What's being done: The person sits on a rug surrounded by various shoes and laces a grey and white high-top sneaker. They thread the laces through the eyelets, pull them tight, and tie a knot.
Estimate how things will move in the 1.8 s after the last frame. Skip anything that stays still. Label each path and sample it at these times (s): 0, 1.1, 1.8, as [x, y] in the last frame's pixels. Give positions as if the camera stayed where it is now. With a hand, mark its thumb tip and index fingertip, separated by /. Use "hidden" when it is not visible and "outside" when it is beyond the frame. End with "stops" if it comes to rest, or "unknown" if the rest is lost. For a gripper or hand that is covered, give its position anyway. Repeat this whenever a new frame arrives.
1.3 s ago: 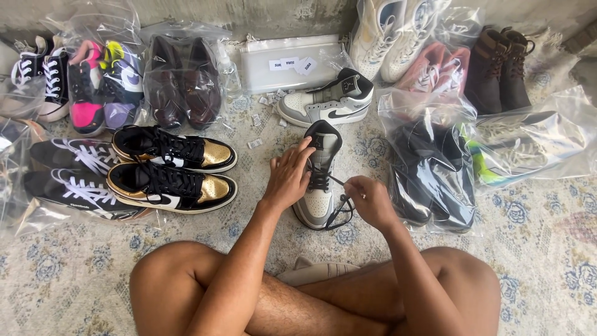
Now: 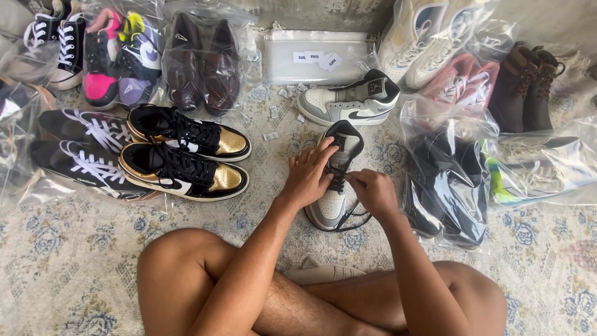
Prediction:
black shoelace: [345, 185] [339, 181] [320, 170]
left hand: [329, 175]/[336, 148] [340, 180]/[345, 163] [305, 162]/[317, 171]
right hand: [348, 178]/[347, 177] [424, 184]/[415, 182] [309, 135]/[312, 127]

